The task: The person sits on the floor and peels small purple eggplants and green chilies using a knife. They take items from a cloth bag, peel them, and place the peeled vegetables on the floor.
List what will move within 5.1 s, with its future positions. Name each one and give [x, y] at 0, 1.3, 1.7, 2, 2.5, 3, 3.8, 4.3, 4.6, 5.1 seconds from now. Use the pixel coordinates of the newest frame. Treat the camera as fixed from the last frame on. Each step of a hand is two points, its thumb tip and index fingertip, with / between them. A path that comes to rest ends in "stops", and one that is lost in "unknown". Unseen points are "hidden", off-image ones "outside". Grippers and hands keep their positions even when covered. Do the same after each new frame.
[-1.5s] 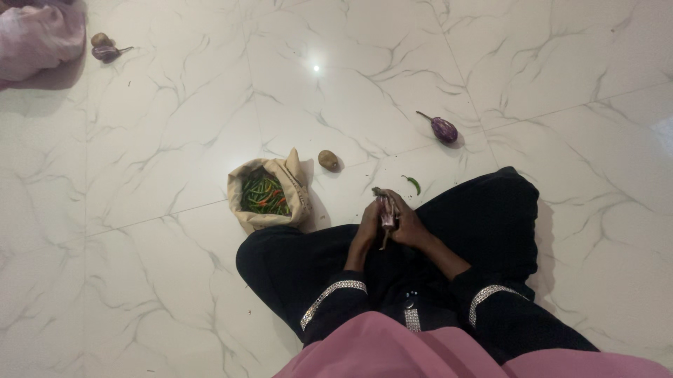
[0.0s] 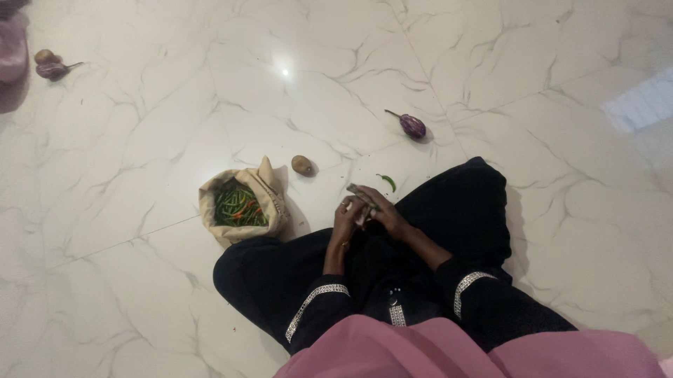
small purple eggplant: [363, 213] [373, 190] [396, 180] [388, 182] [374, 192] [355, 201] [389, 196] [380, 191] [365, 196] [364, 206]
green checked cloth: [360, 194] [383, 191] [394, 176] [388, 180] [376, 188] [358, 197] [396, 190] [388, 189] [372, 191] [367, 199]
left hand: [360, 199]/[363, 199] [364, 193]/[358, 188] [373, 242]/[362, 225] [382, 266]/[363, 264] [392, 278]/[381, 277] [392, 273]/[379, 274] [406, 269]/[391, 251] [368, 219]/[341, 189] [379, 216]/[355, 188] [378, 211]/[360, 199]
right hand: [371, 213]/[360, 187] [371, 197]/[369, 192] [394, 182]/[389, 174] [387, 186]/[383, 176] [375, 194]/[369, 186] [356, 201]/[348, 197] [391, 201]/[390, 186] [377, 191]/[369, 185] [367, 185]/[362, 185] [370, 201]/[358, 193]

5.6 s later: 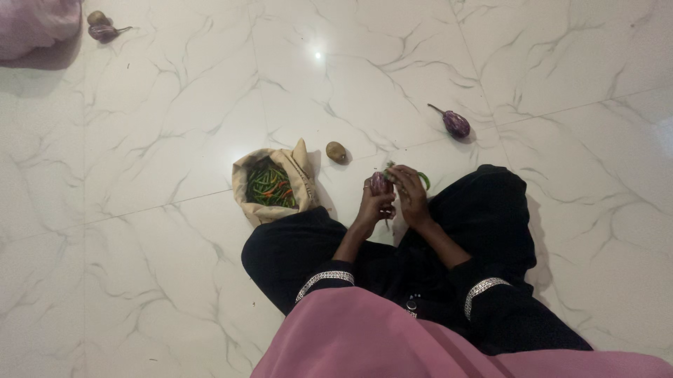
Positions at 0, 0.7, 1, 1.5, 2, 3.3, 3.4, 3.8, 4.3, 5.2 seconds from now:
small purple eggplant: [380, 188] [377, 193] [365, 183] [382, 193] [389, 195] [386, 202] [377, 195] [386, 202] [382, 197] [385, 192]
green checked cloth: [391, 174] [388, 181] [377, 194] [392, 179] [394, 175] [385, 180] [379, 184] [387, 184] stops
left hand: [392, 195]/[380, 180] [371, 179]/[375, 186] [362, 175]/[362, 178] [396, 188]/[384, 186] [383, 181]/[393, 192] [380, 184]/[384, 188] [366, 180]/[371, 183] [380, 186]/[378, 187] [369, 182]/[380, 185] [373, 179]/[382, 184]
right hand: [396, 184]/[388, 169] [400, 198]/[383, 180] [397, 207]/[373, 190] [404, 195]/[390, 173] [406, 189]/[392, 170] [396, 193]/[385, 173] [393, 198]/[379, 178] [402, 197]/[386, 176] [395, 199]/[382, 179] [391, 203]/[389, 177]

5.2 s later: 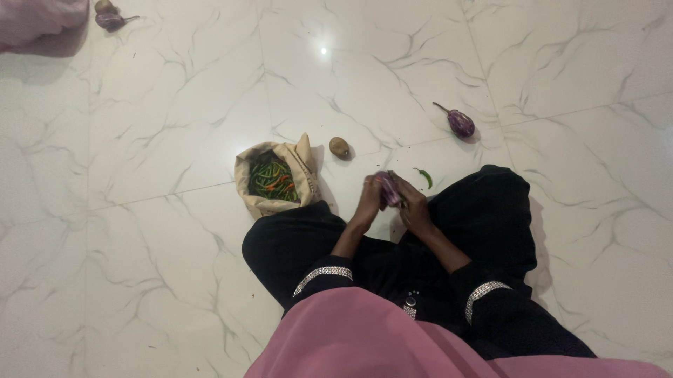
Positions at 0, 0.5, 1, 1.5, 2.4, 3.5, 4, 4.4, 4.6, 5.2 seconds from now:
green checked cloth: [394, 181] [393, 180] [389, 178] [389, 174] [395, 195] [388, 179] [399, 177] [400, 174] [396, 180] [384, 184]
left hand: [376, 177]/[385, 182] [382, 179]/[393, 190] [385, 179]/[391, 193] [380, 179]/[393, 191] [377, 175]/[387, 185] [384, 179]/[387, 185] [389, 180]/[399, 189] [392, 180]/[393, 181] [384, 184]/[390, 185] [372, 178]/[373, 180]
right hand: [393, 202]/[392, 175] [404, 195]/[391, 171] [404, 193]/[390, 174] [401, 193]/[391, 171] [403, 200]/[392, 177] [396, 195]/[390, 173] [409, 195]/[398, 171] [406, 194]/[399, 170] [405, 197]/[396, 175] [398, 202]/[386, 180]

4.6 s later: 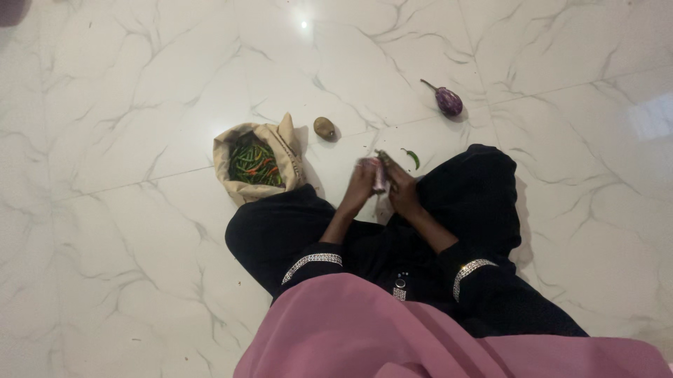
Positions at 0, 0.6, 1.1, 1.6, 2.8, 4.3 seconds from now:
left hand: [371, 165]/[377, 167] [359, 159]/[360, 161] [374, 162]/[379, 165] [375, 164]/[383, 170] [384, 170]/[378, 167] [373, 155]/[373, 157]

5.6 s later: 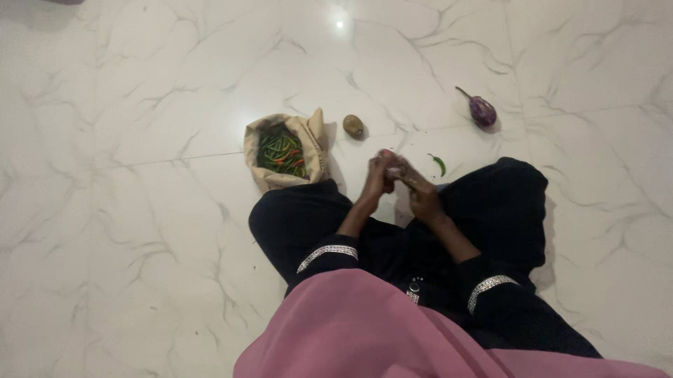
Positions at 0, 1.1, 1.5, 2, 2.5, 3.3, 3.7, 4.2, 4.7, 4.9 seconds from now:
small purple eggplant: [392, 171] [452, 111] [454, 118] stops
green checked cloth: [404, 178] [458, 109] [480, 106] [483, 117] [475, 127] [403, 168] [400, 170] [407, 166] stops
left hand: [389, 153]/[396, 165] [364, 138]/[354, 129] [280, 137]/[273, 136] [272, 148]/[265, 145] [256, 133]/[253, 131] [387, 163]/[386, 158] [387, 161]/[385, 161] [387, 158]/[386, 156] [384, 155]/[383, 154] [380, 150]/[381, 149]
right hand: [411, 184]/[404, 159] [458, 114]/[469, 94] [476, 106]/[482, 99] [492, 112]/[489, 116] [468, 128]/[469, 119] [393, 163]/[389, 165] [390, 168]/[387, 168] [395, 168]/[393, 162] [396, 166]/[394, 164] [401, 163]/[395, 160]

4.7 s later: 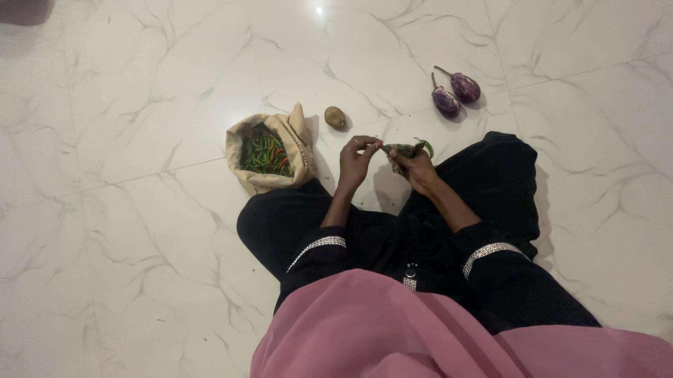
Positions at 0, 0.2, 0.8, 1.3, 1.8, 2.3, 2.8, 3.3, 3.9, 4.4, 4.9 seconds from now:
left hand: [378, 143]/[377, 142] [374, 138]/[375, 137] [380, 146]/[376, 146] [381, 149]/[379, 146] [380, 152]/[380, 149] [380, 152]/[376, 150] [379, 147]/[374, 151] [384, 151]/[377, 150] [381, 150]/[376, 150] [381, 152]/[378, 153] [396, 279]/[408, 270]

